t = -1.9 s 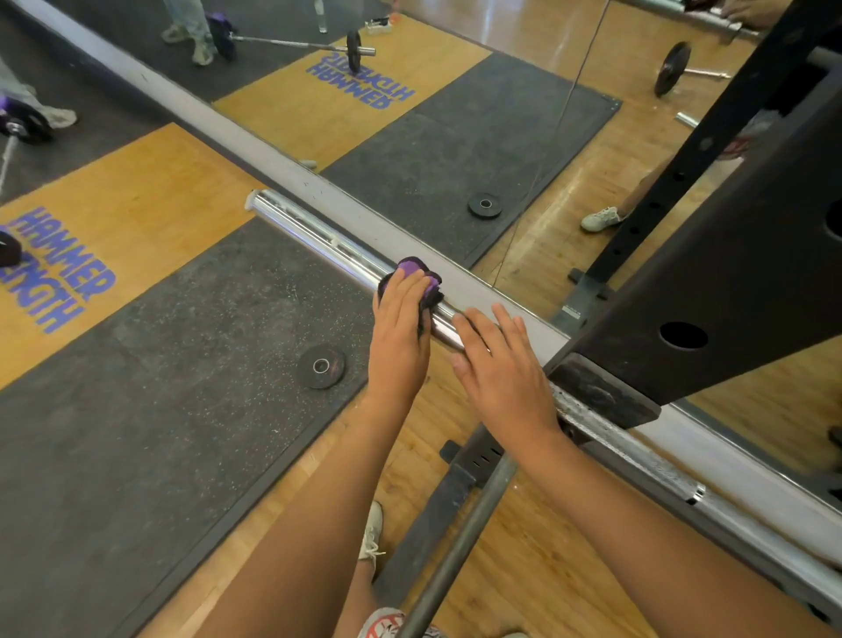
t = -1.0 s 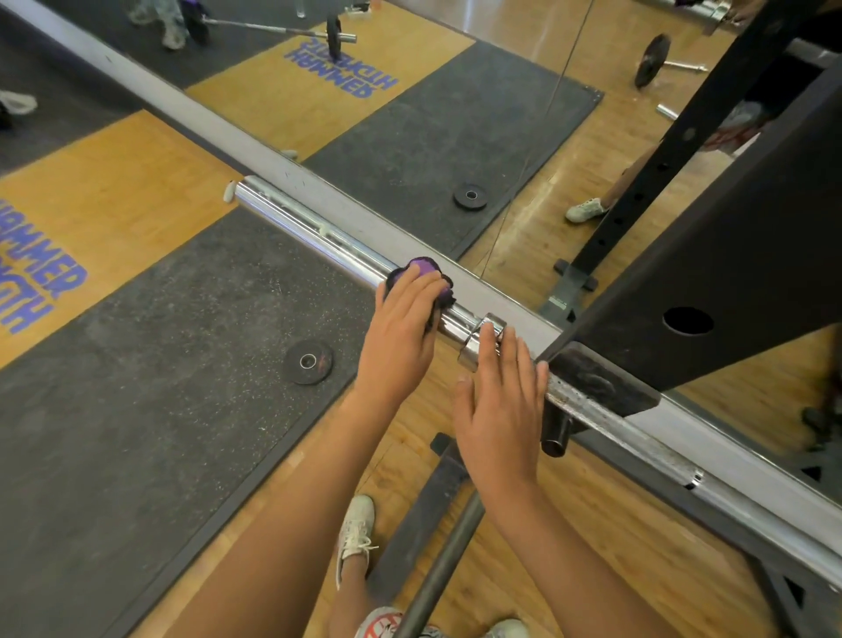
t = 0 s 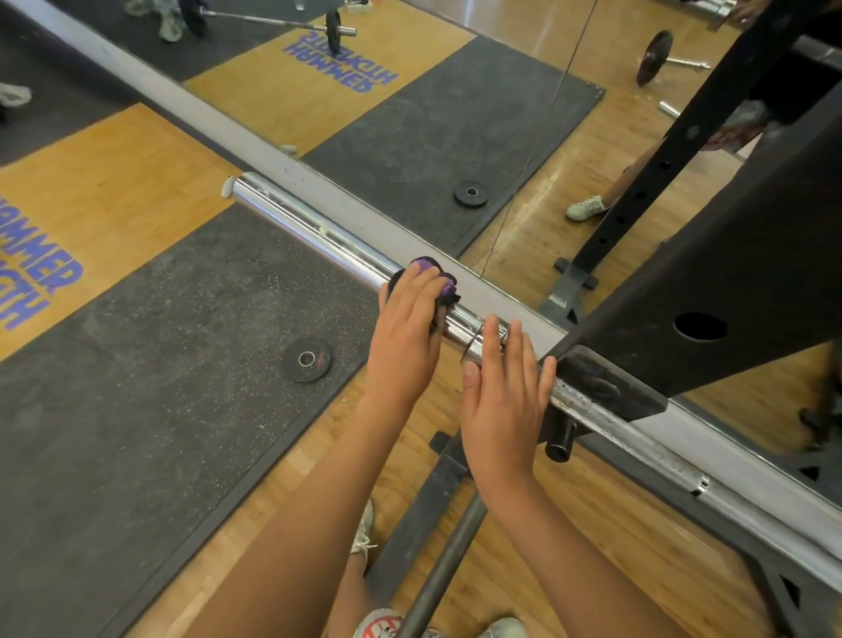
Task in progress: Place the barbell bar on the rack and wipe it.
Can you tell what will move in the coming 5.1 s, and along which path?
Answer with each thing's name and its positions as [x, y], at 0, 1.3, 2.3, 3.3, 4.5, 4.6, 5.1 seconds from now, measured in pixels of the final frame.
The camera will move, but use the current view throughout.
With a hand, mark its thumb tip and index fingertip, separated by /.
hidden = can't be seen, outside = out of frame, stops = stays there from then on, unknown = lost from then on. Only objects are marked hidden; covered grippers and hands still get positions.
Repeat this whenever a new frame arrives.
dark gray and purple rag: [425, 281] [453, 304] [439, 288] [433, 285] [404, 278] [382, 256] [387, 262]
left hand: [437, 306]/[441, 279] [451, 315]/[461, 293] [439, 304]/[447, 280] [430, 305]/[440, 275] [401, 312]/[410, 267] [390, 282]/[395, 248] [387, 281]/[401, 256]
right hand: [476, 362]/[499, 317] [480, 349]/[495, 310] [464, 359]/[508, 309] [468, 393]/[501, 315] [465, 390]/[508, 312] [464, 383]/[511, 307] [413, 319]/[429, 258]

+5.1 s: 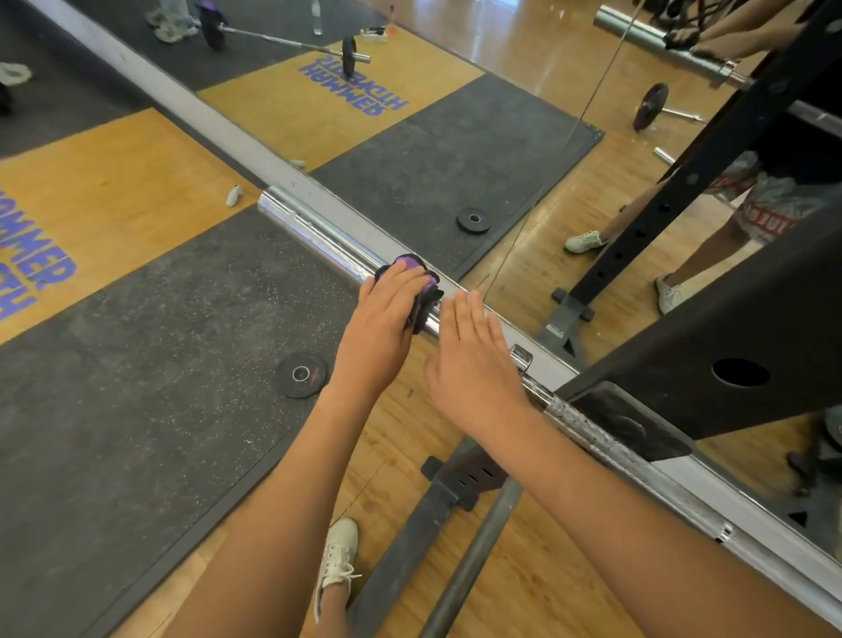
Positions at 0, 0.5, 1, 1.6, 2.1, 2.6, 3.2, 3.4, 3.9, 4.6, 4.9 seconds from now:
dark gray and purple rag: [413, 285] [398, 272] [403, 278] [398, 274] [393, 266] [398, 271] [414, 282] [409, 285] [403, 279] [402, 274] [394, 265]
left hand: [412, 304]/[427, 280] [398, 296]/[410, 267] [399, 312]/[412, 270] [392, 303]/[406, 266] [397, 275]/[405, 256] [400, 290]/[413, 261] [414, 292]/[421, 257] [413, 318]/[423, 276] [409, 308]/[416, 269] [415, 291]/[421, 278] [405, 264]/[406, 266]
right hand: [437, 345]/[457, 285] [433, 359]/[454, 295] [433, 351]/[453, 288] [431, 339]/[456, 277] [436, 340]/[461, 284] [418, 428]/[434, 365] [448, 364]/[490, 308] [437, 385]/[481, 317] [428, 330]/[457, 287] [420, 346]/[456, 292] [424, 346]/[458, 290]

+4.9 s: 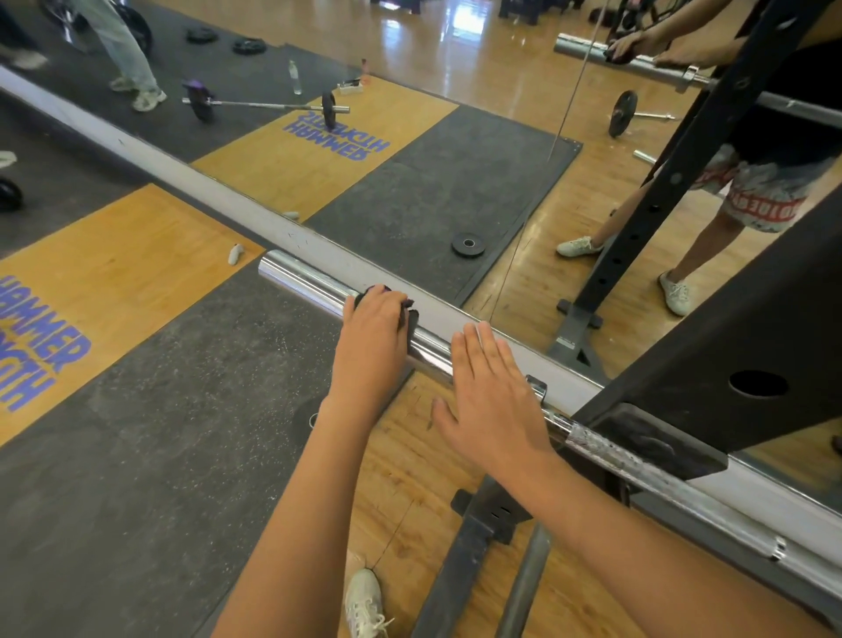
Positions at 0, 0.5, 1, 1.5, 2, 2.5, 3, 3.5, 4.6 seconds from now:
dark gray and purple rag: [395, 312] [398, 316] [406, 320] [386, 312] [375, 304] [378, 306] [348, 292] [370, 303] [389, 305]
left hand: [405, 310]/[407, 310] [412, 340]/[419, 324] [420, 318]/[416, 321] [400, 328]/[404, 317] [388, 318]/[392, 300] [390, 319]/[396, 301] [362, 307]/[363, 285] [381, 316]/[389, 293] [400, 325]/[406, 299]
right hand: [435, 389]/[461, 328] [437, 389]/[461, 329] [440, 406]/[458, 339] [419, 368]/[424, 309] [416, 368]/[425, 302] [417, 367]/[425, 302] [412, 377]/[427, 308] [411, 407]/[421, 336] [446, 379]/[444, 327]

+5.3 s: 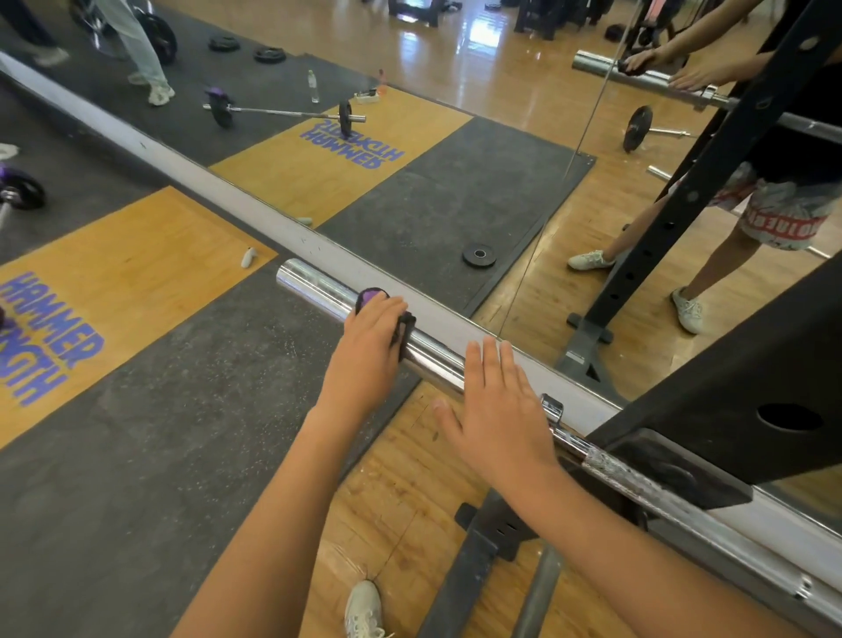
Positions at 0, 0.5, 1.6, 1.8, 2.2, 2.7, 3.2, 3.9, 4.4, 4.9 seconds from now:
dark gray and purple rag: [385, 316] [361, 300] [347, 287] [331, 279] [340, 288] [343, 285] [333, 276] [346, 291] [352, 284] [340, 287]
left hand: [396, 330]/[403, 306] [375, 314]/[382, 301] [358, 291]/[365, 297] [343, 279]/[351, 284] [350, 292]/[355, 282] [350, 283]/[355, 280] [342, 275]/[348, 286] [366, 304]/[371, 300] [368, 292]/[370, 301] [356, 300]/[359, 283]
right hand: [440, 391]/[477, 339] [430, 378]/[466, 332] [406, 344]/[447, 309] [407, 347]/[447, 310] [407, 356]/[446, 314] [413, 364]/[448, 316] [414, 385]/[437, 323] [394, 368]/[432, 305] [389, 389]/[424, 315] [399, 381]/[425, 308]

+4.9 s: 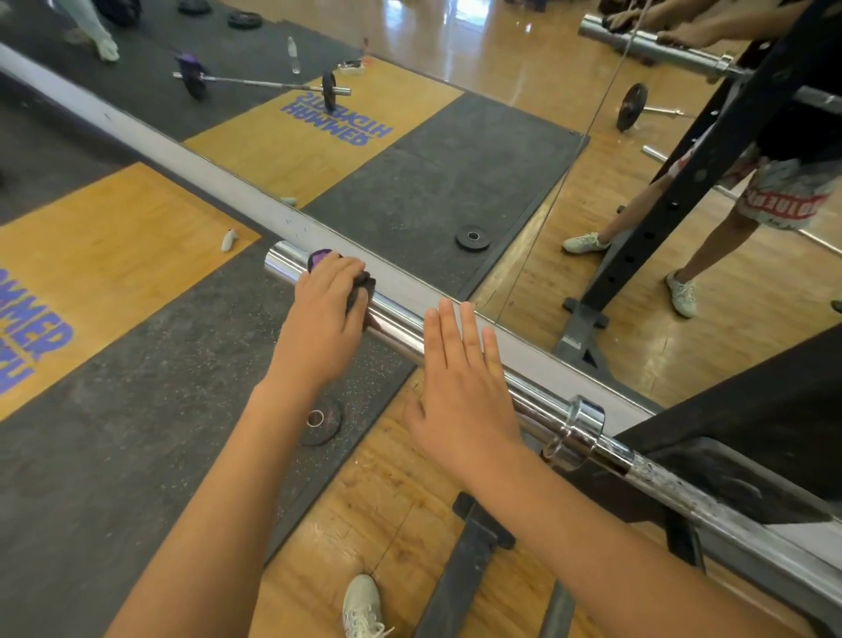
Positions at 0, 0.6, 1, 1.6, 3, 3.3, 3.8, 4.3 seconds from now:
dark gray and purple rag: [339, 274] [342, 276] [346, 282] [329, 278] [310, 259] [411, 331] [734, 513] outside
left hand: [359, 289]/[361, 269] [357, 292]/[364, 279] [359, 297]/[366, 279] [343, 289]/[344, 271] [326, 266]/[335, 255] [406, 321]/[423, 303] [719, 467]/[743, 422] outside
right hand: [412, 382]/[443, 299] [415, 384]/[439, 300] [413, 383]/[439, 301] [424, 332]/[446, 289] [410, 374]/[438, 306] [437, 362]/[429, 321] [762, 517]/[758, 471] outside

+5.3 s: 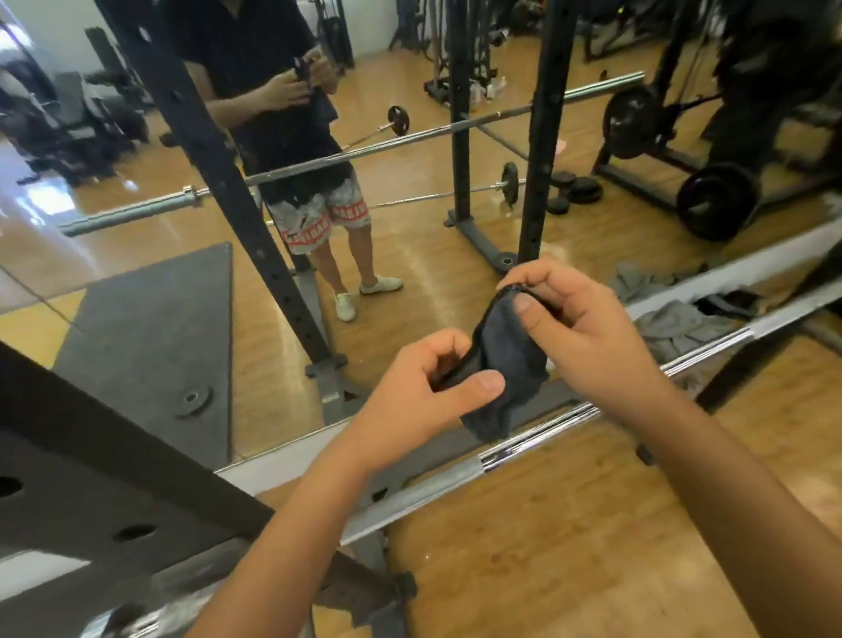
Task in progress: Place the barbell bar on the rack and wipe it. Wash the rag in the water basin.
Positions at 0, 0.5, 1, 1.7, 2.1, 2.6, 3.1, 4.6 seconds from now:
dark gray and purple rag: [503, 360] [646, 405] [732, 406] [812, 391] [829, 402] outside outside outside
left hand: [504, 374]/[475, 375] [648, 387]/[651, 383] [723, 358]/[664, 277] [784, 388]/[790, 331] [821, 380]/[822, 356] outside outside outside
right hand: [510, 298]/[497, 293] [681, 351]/[662, 332] [766, 401]/[803, 331] outside outside outside outside outside

